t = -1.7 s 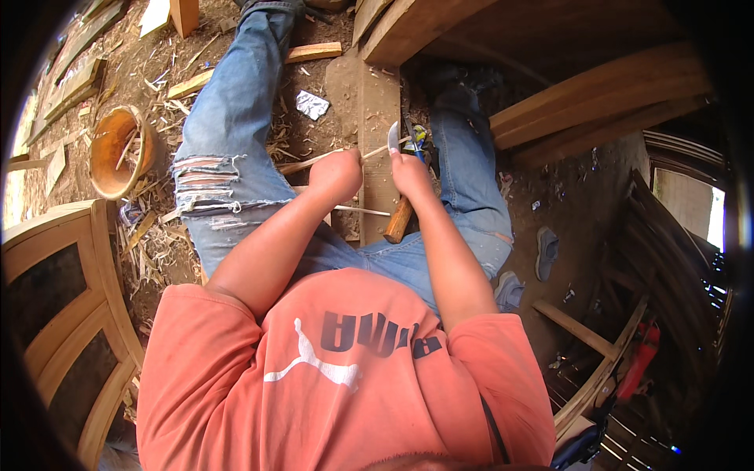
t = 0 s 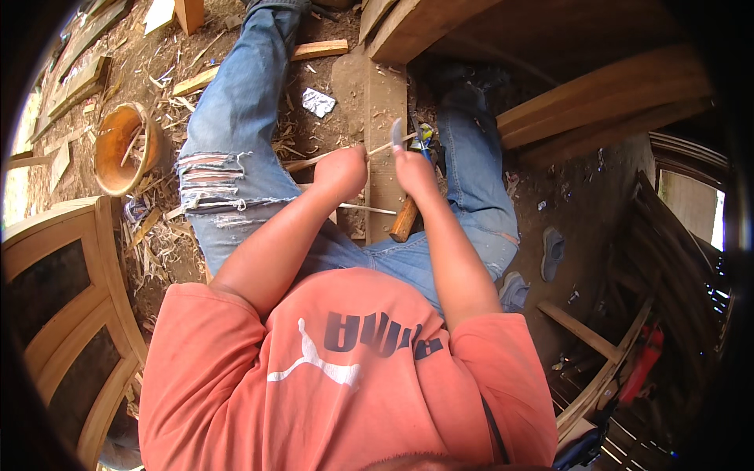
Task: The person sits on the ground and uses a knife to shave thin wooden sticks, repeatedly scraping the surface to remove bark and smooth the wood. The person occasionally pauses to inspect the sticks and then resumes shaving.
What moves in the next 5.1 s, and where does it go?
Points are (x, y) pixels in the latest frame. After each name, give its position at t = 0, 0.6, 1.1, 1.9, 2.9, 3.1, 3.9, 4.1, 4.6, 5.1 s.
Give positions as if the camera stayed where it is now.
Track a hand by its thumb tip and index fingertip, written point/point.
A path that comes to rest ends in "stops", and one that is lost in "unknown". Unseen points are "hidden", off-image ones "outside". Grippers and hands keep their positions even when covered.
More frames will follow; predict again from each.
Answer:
curved knife with wooden handle: (397, 144) (402, 148) (404, 149) (410, 142) (388, 146) (379, 149) (379, 146) (398, 135) (394, 129) (408, 128)
right hand: (391, 148)/(392, 166) (399, 151)/(400, 167) (404, 152)/(402, 168) (407, 143)/(411, 156) (398, 147)/(403, 161) (388, 150)/(395, 163) (389, 146)/(396, 161) (399, 141)/(403, 156) stops

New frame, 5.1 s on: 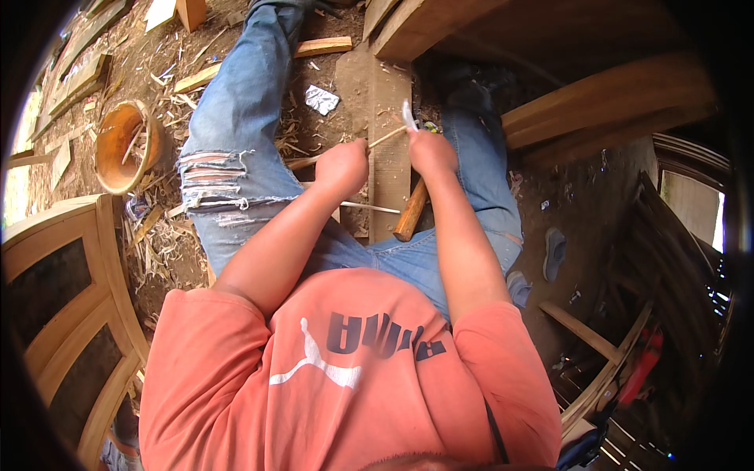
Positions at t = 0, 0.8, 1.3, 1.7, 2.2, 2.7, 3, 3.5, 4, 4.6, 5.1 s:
curved knife with wooden handle: (411, 126) (417, 126) (421, 133) (434, 160) (421, 155) (408, 177) (423, 180) stops
thin tan wooden stick: (373, 144) (373, 144) (374, 140) (375, 138) (380, 138) (397, 129) (419, 148) (439, 176) (440, 186) (436, 188) (453, 183)
thin white shaved stick: (369, 206) (369, 206) (369, 206) (369, 206) (369, 206) (369, 206) (369, 206) (366, 207) (393, 157) (436, 183) (446, 177)
left hand: (363, 153)/(357, 156) (363, 152)/(357, 155) (365, 151)/(356, 156) (362, 149)/(355, 150) (364, 151)/(364, 143) (373, 127)/(375, 124) (381, 131)/(383, 135) (345, 197)/(344, 190) (364, 171)/(361, 167) (403, 185)/(401, 186) (397, 171)/(399, 175)
right hand: (401, 133)/(408, 149) (405, 132)/(408, 147) (423, 138)/(425, 145) (428, 167)/(429, 165) (422, 163)/(418, 160) (409, 179)/(415, 165) (436, 147)/(417, 141) (450, 172)/(444, 172) (446, 182)/(440, 183) (432, 181)/(422, 178) (463, 176)/(452, 172)

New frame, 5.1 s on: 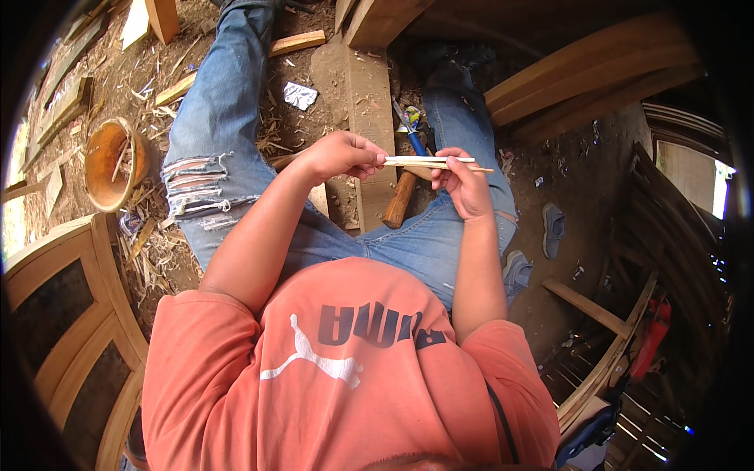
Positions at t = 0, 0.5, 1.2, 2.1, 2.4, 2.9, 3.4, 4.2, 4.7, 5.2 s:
thin tan wooden stick: (439, 166) (439, 162) (430, 178) (377, 189) (376, 190) (424, 156) (445, 151) stops
thin white shaved stick: (429, 159) (430, 156) (392, 154) (391, 161) (391, 161) (424, 149) (442, 146) (448, 140) stops
left hand: (381, 159)/(384, 162) (378, 148)/(383, 150) (360, 115)/(363, 110) (394, 151)/(396, 148) (395, 153)/(397, 149) (377, 128)/(381, 133) (389, 146)/(392, 142) (362, 111)/(376, 122) (382, 131)/(386, 137) (381, 129)/(386, 134)
right hand: (449, 158)/(438, 155) (454, 157)/(446, 154) (427, 171)/(420, 159) (368, 184)/(365, 192) (368, 187)/(366, 194) (423, 144)/(413, 150) (448, 138)/(430, 143) (460, 137)/(445, 134) (464, 140)/(450, 137) (461, 140)/(451, 137)

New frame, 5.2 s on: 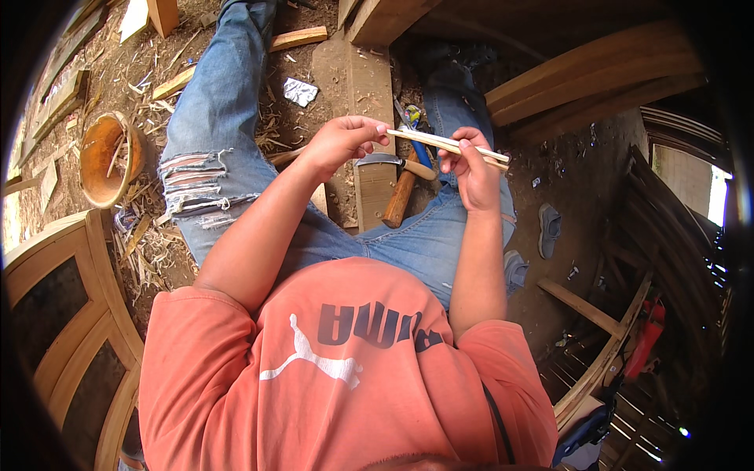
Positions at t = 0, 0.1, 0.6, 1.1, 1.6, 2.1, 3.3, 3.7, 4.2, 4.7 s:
thin tan wooden stick: (449, 146) (449, 146) (438, 155) (433, 148) (423, 167) (419, 166) (428, 141) (416, 128) stops
thin white shaved stick: (454, 144) (453, 143) (439, 148) (433, 143) (432, 151) (438, 159) (449, 156) (440, 163) stops
left hand: (383, 127)/(388, 133) (380, 126)/(386, 131) (387, 140)/(390, 142) (385, 136)/(384, 135) (384, 147)/(382, 143) (388, 151)/(387, 146) (375, 126)/(370, 126) (371, 120)/(367, 122) stops
right hand: (463, 141)/(454, 137) (462, 141)/(455, 138) (439, 144)/(433, 142) (489, 142)/(473, 133) (451, 159)/(452, 156) (447, 153)/(434, 155) (454, 152)/(447, 148) (445, 159)/(438, 150) (447, 156)/(440, 146) (446, 157)/(440, 140)

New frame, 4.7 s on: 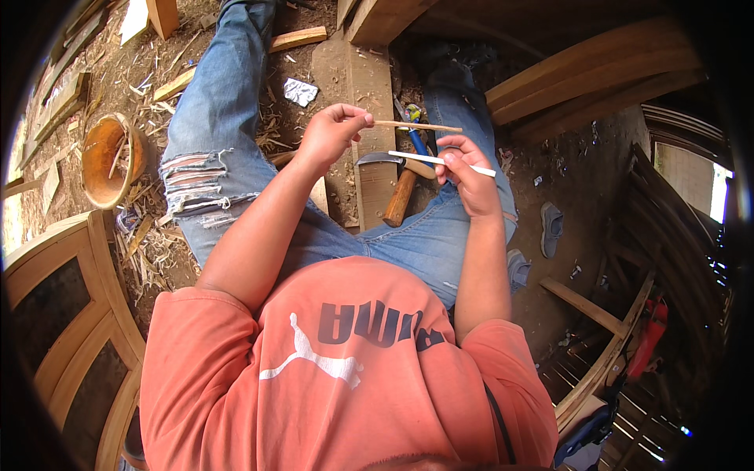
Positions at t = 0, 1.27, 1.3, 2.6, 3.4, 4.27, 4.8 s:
thin tan wooden stick: (417, 125) (443, 152) (443, 152) (440, 149) (441, 143) (457, 139) (471, 130)
thin white shaved stick: (442, 161) (438, 156) (438, 156) (438, 154) (448, 156) (463, 152) (474, 149)
left hand: (370, 119)/(368, 119) (379, 132)/(379, 134) (379, 131)/(379, 133) (384, 137)/(385, 138) (373, 117)/(378, 125) stops
right hand: (446, 155)/(440, 138) (446, 150)/(440, 147) (446, 150)/(440, 146) (445, 149)/(442, 144) (456, 148)/(455, 141) (473, 143)/(476, 132) (485, 141)/(488, 135)

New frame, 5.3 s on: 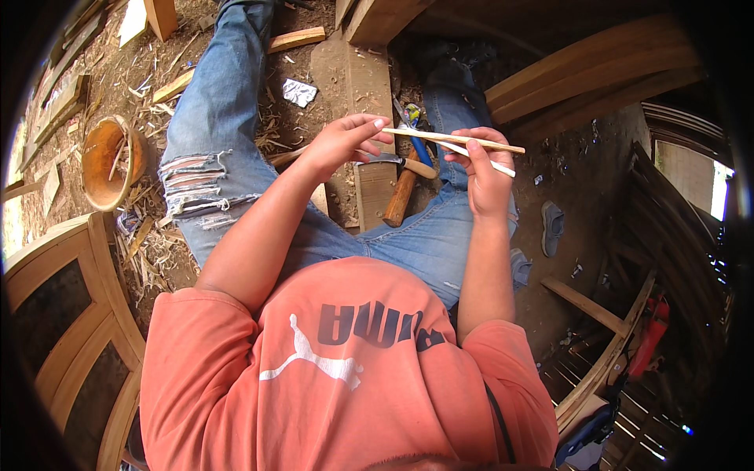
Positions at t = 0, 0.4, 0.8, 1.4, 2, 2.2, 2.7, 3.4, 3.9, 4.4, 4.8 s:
thin tan wooden stick: (454, 139) (451, 144) (445, 148) (454, 148) (457, 147) (448, 143) (406, 134) (429, 134) (447, 135) stops
thin white shaved stick: (464, 152) (452, 155) (442, 159) (457, 159) (461, 159) (449, 154) (404, 147) (415, 146) (436, 147) stops
left hand: (377, 120)/(385, 127) (388, 139)/(390, 135) (388, 142)/(389, 139) (368, 113)/(375, 124) (367, 113)/(372, 124) stops
right hand: (473, 141)/(474, 129) (458, 144)/(457, 136) (449, 149)/(445, 142) (471, 148)/(469, 141) (474, 148)/(472, 142) (454, 142)/(451, 138) (397, 139)/(398, 135) (414, 135)/(411, 131) (432, 134)/(428, 129) stops

